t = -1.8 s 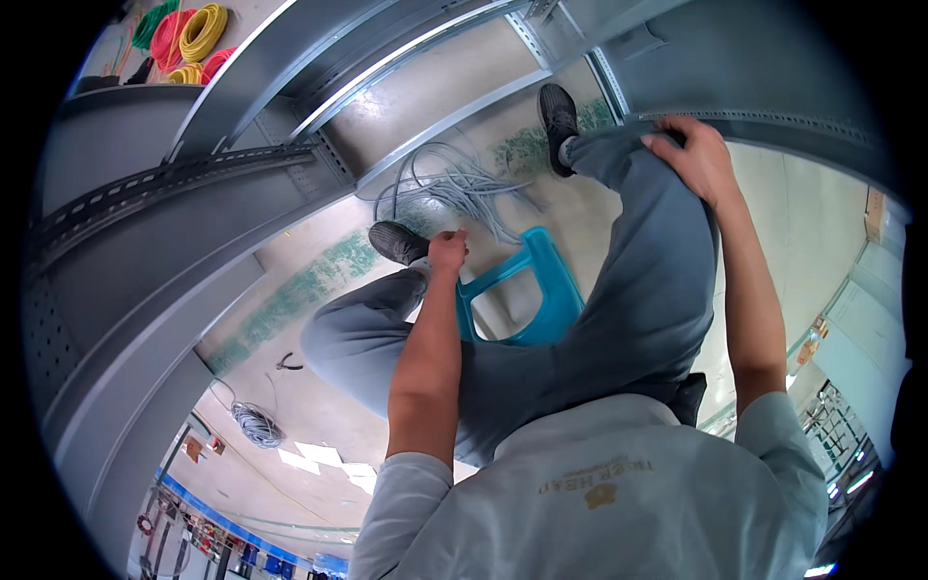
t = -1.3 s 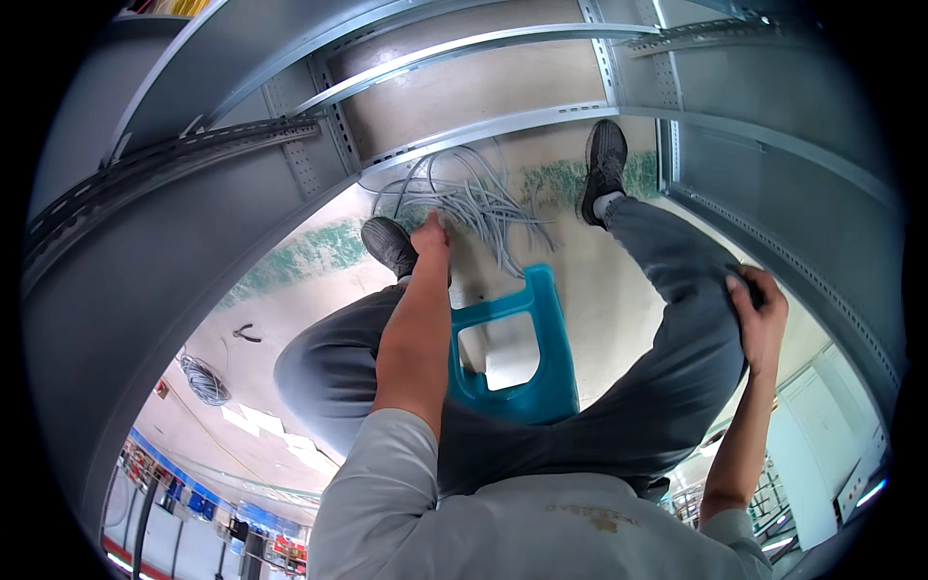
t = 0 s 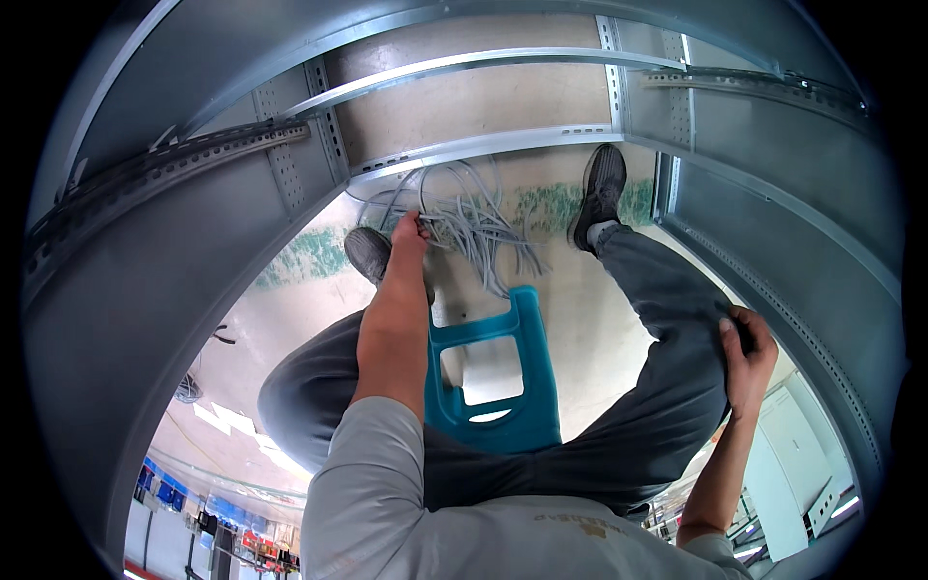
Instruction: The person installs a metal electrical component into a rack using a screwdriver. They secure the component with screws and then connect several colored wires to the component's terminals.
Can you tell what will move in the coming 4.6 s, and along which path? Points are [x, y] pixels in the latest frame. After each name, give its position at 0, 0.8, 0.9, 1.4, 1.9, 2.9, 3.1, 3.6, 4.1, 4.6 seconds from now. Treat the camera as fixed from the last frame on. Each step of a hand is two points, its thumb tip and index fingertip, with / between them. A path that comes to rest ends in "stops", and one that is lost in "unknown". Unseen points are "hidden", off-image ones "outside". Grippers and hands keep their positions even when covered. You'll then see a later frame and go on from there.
short grey plastic strip: hidden hidden hidden [593, 488] [681, 453] hidden hidden hidden hidden hidden
bunch of short grey plastic strips: [423, 226] [452, 362] [524, 450] [573, 514] [654, 566] [878, 242] hidden hidden hidden hidden
left hand: [413, 205]/[414, 215] [436, 349]/[454, 341] [526, 448]/[550, 441] [564, 529]/[592, 519] [688, 549]/[632, 530] unknown
right hand: [728, 324]/[736, 312] [639, 309]/[656, 285] [662, 394]/[676, 359] [611, 482]/[601, 472] [690, 458]/[685, 434] unknown

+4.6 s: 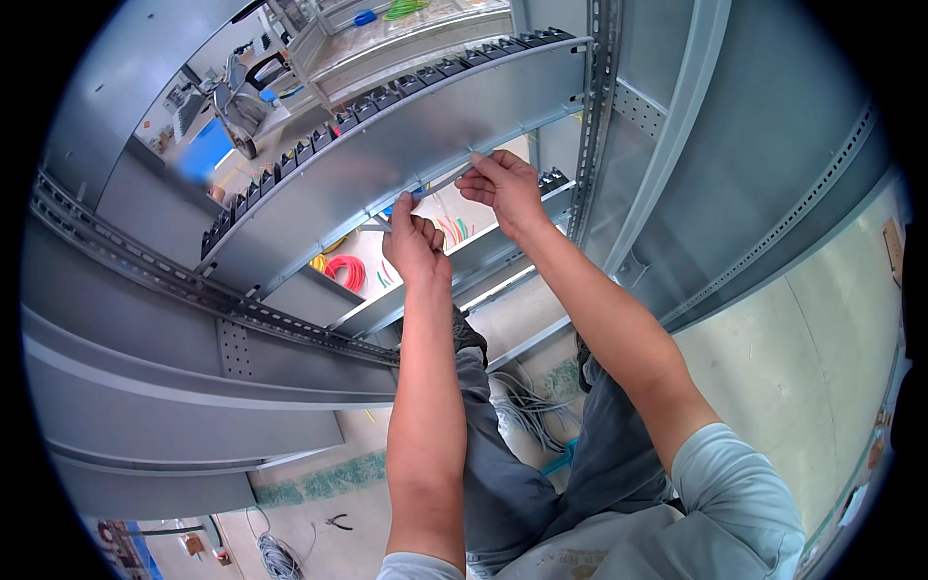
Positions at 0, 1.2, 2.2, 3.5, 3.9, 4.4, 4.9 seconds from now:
short grey plastic strip: [441, 180] [440, 181] [437, 183] [436, 187] stops
right hand: [477, 155]/[481, 164] [487, 144]/[481, 157] [481, 148]/[468, 163] [474, 158]/[462, 151] [470, 154]/[461, 148] [466, 165]/[458, 161] [461, 166]/[457, 159]

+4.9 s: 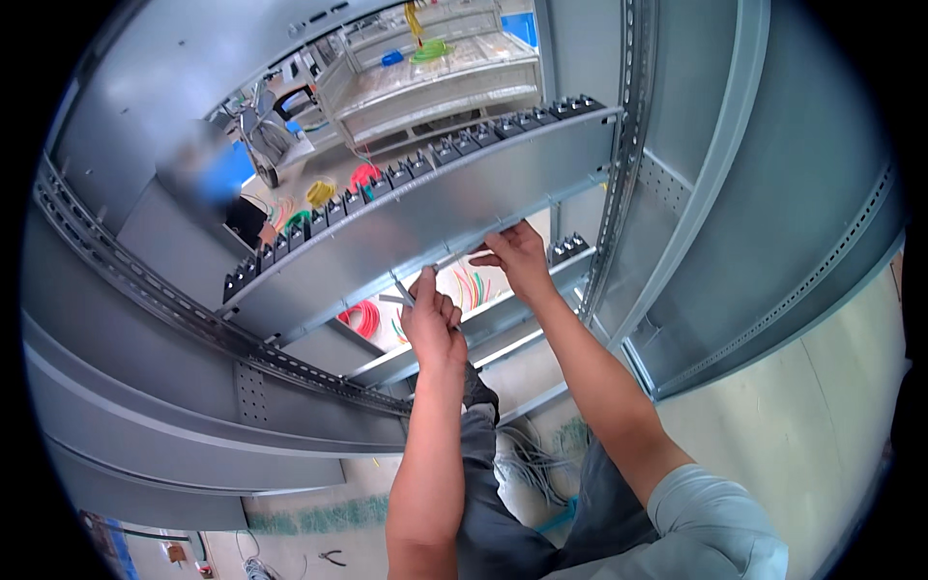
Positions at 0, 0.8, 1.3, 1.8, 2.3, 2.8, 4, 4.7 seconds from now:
short grey plastic strip: [457, 255] [452, 256] [445, 260] [443, 259] [442, 260] [445, 261] [444, 262] [438, 269]
right hand: [487, 233]/[482, 225] [481, 235]/[466, 241] [470, 241]/[449, 244] [469, 238]/[457, 245] [469, 239]/[457, 243] [469, 242]/[459, 237] [461, 247]/[452, 254] [449, 253]/[442, 260]

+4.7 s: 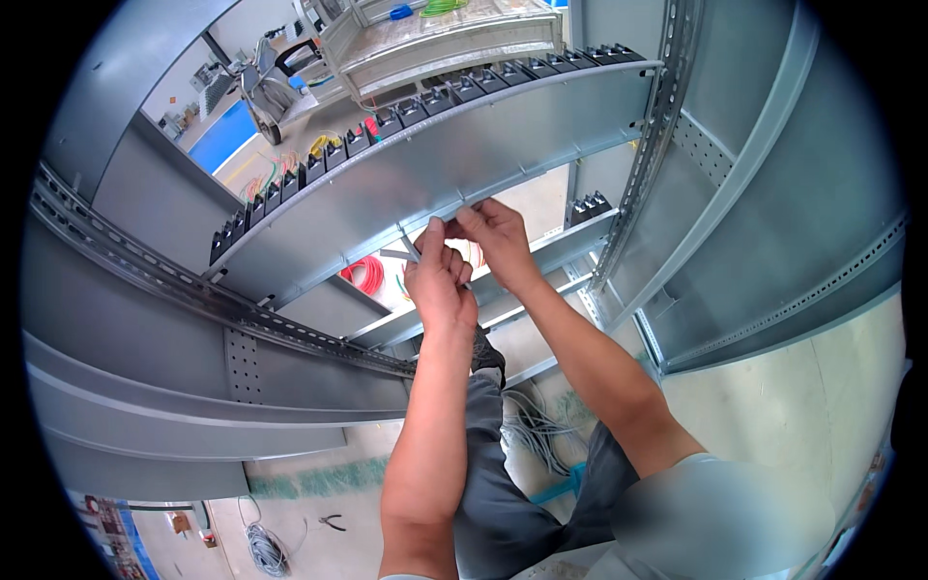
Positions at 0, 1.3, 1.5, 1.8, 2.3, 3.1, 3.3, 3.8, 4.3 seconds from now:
bunch of short grey plastic strips: [409, 252] [403, 293] [405, 295] [405, 298] [413, 293] [412, 291] [423, 291] [461, 288] [523, 298]
left hand: [433, 222]/[440, 237] [368, 278]/[431, 265] [379, 276]/[424, 270] [380, 279]/[421, 272] [391, 275]/[429, 271] [393, 275]/[431, 272] [405, 269]/[443, 262] [459, 268]/[487, 252] [543, 282]/[550, 295]
right hand: [465, 205]/[456, 213] [451, 210]/[441, 212] [451, 213]/[440, 213] [453, 207]/[443, 212] [448, 208]/[436, 215] [435, 219]/[429, 220] [460, 202]/[447, 213] [473, 203]/[462, 210] [533, 262]/[520, 264]

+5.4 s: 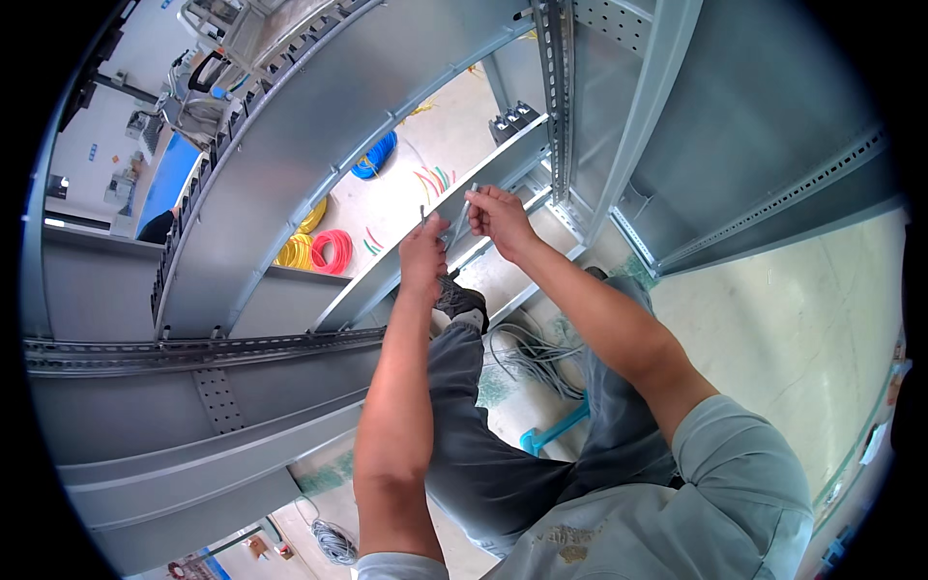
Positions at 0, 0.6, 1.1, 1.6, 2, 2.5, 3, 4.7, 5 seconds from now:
bunch of short grey plastic strips: [461, 222] [507, 204] [497, 203] [566, 136] [561, 131] [562, 136] [560, 138] [557, 129] [557, 128]
short grey plastic strip: [423, 217] [483, 189] [465, 197] [534, 141] stops
left hand: [438, 214]/[447, 225] [479, 190]/[488, 194] [452, 199]/[460, 196] [517, 149]/[523, 149] [513, 146]/[522, 147] [517, 148]/[525, 148] [514, 148]/[523, 148] [526, 141]/[509, 148] [534, 143]/[494, 134]
right hand: [470, 191]/[478, 202] [498, 178]/[494, 186] [487, 175]/[482, 186] [550, 122]/[545, 134] [551, 119]/[544, 130] [555, 121]/[544, 137] [556, 119]/[546, 133] [548, 120]/[541, 130] [543, 117]/[536, 126]

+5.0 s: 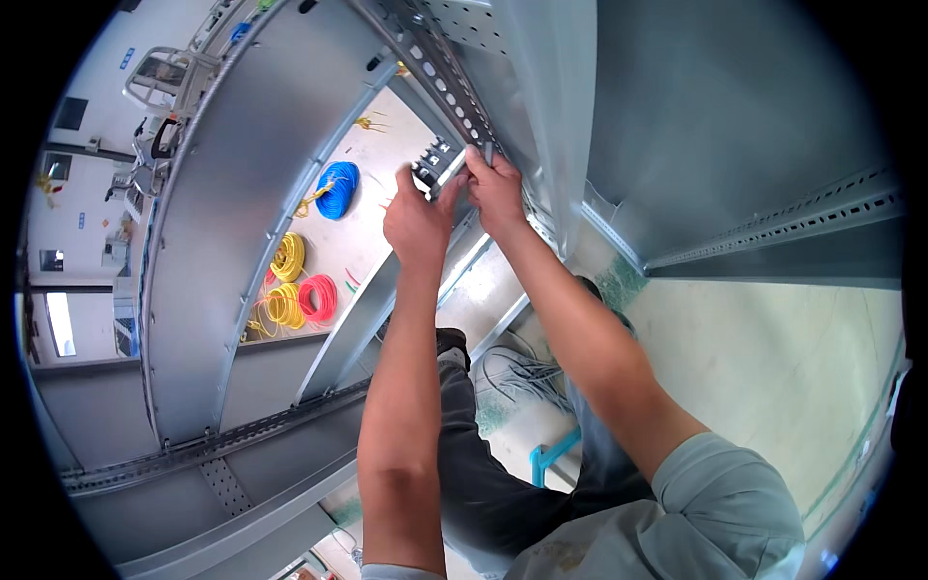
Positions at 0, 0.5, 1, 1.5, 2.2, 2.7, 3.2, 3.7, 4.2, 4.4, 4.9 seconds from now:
left hand: [463, 181]/[420, 179] [466, 166]/[427, 159] [461, 179]/[427, 161] [466, 177]/[443, 177] [467, 170]/[449, 190] [464, 171]/[447, 191] [463, 170]/[440, 176] [470, 163]/[440, 144] stops

